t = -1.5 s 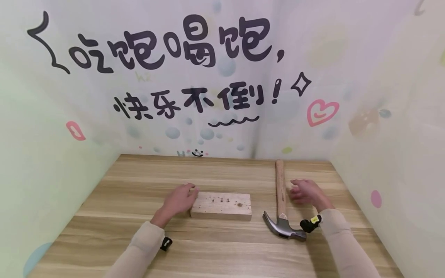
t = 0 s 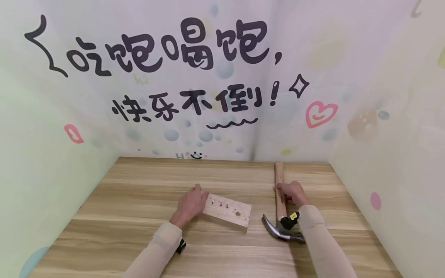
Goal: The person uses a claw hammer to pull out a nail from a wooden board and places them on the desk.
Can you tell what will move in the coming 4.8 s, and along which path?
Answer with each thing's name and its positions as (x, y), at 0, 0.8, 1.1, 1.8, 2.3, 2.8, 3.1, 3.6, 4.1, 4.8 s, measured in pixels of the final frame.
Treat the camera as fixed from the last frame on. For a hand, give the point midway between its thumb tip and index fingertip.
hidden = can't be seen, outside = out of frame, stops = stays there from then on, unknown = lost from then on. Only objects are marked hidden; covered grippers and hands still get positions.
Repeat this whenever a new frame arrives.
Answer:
wooden board: (222, 210) (224, 214) (225, 215) (227, 214) stops
claw hammer with wooden handle: (281, 203) (284, 201) (284, 198) (290, 193) (290, 192) (276, 188) (251, 185) (235, 182) (227, 180) (230, 178)
left hand: (204, 191) (210, 188) (213, 186) (213, 184) (219, 183) (224, 183) (226, 182) (225, 182) (222, 187) (224, 182)
right hand: (278, 188) (280, 182) (279, 176) (287, 172) (281, 180) (265, 179) (240, 179) (221, 175) (213, 174) (217, 173)

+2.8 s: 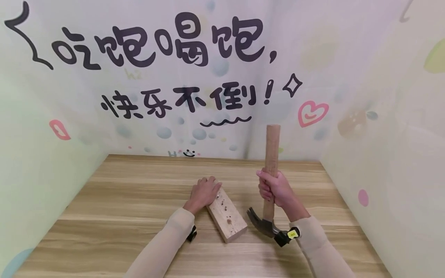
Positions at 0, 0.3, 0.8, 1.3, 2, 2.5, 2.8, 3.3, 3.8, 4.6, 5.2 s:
claw hammer with wooden handle: (270, 186) (246, 183) (230, 180) (222, 178) (225, 177) (227, 177) (228, 177) (236, 179) (251, 185) (254, 181) (255, 177)
small metal nail: (225, 208) (225, 208) (225, 208) hidden hidden hidden hidden (227, 203) (231, 202) (233, 202) (235, 199)
right hand: (260, 177) (234, 178) (215, 174) (207, 172) (211, 171) (213, 172) (215, 173) (224, 176) (238, 182) (243, 177) (244, 173)

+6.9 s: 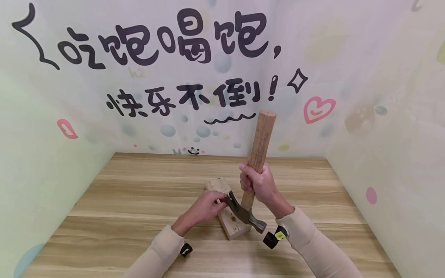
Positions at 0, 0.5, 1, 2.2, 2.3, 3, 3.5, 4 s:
small metal nail: (228, 199) (226, 200) (219, 195) (185, 200) (184, 200) (182, 201) (183, 201) hidden
left hand: (227, 205) (226, 203) (219, 198) (184, 203) (182, 203) (180, 203) (181, 203) (191, 194)
right hand: (242, 170) (240, 172) (240, 174) (236, 177) stops

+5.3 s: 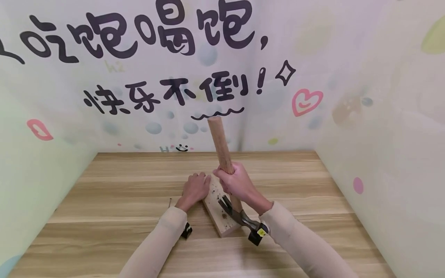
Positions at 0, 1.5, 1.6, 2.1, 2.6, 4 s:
claw hammer with wooden handle: (229, 175) (216, 167) (216, 167) (220, 169) (229, 174) (237, 182)
right hand: (215, 175) (203, 163) (204, 164) (207, 166) (215, 172) (223, 178)

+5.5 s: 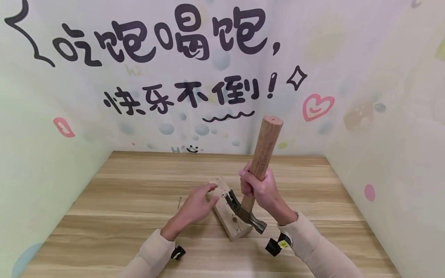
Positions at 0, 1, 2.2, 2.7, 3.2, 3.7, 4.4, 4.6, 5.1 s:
small metal nail: (229, 198) (225, 199) (193, 191) (180, 193) (174, 198) (174, 199) stops
left hand: (218, 191) (226, 207) (196, 193) (181, 195) (174, 199) stops

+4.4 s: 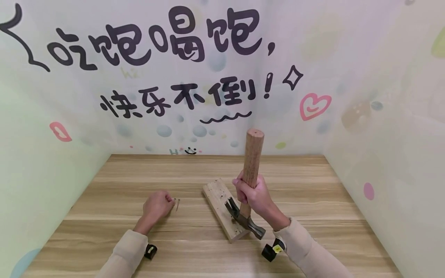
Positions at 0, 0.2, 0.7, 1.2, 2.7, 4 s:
claw hammer with wooden handle: (249, 186) (249, 186) (250, 186) (248, 184) (225, 171) (219, 167)
left hand: (171, 203) (172, 203) (172, 204) (193, 185) (211, 183) (211, 185)
right hand: (236, 185) (236, 185) (236, 184) (236, 181) (213, 167) (208, 162)

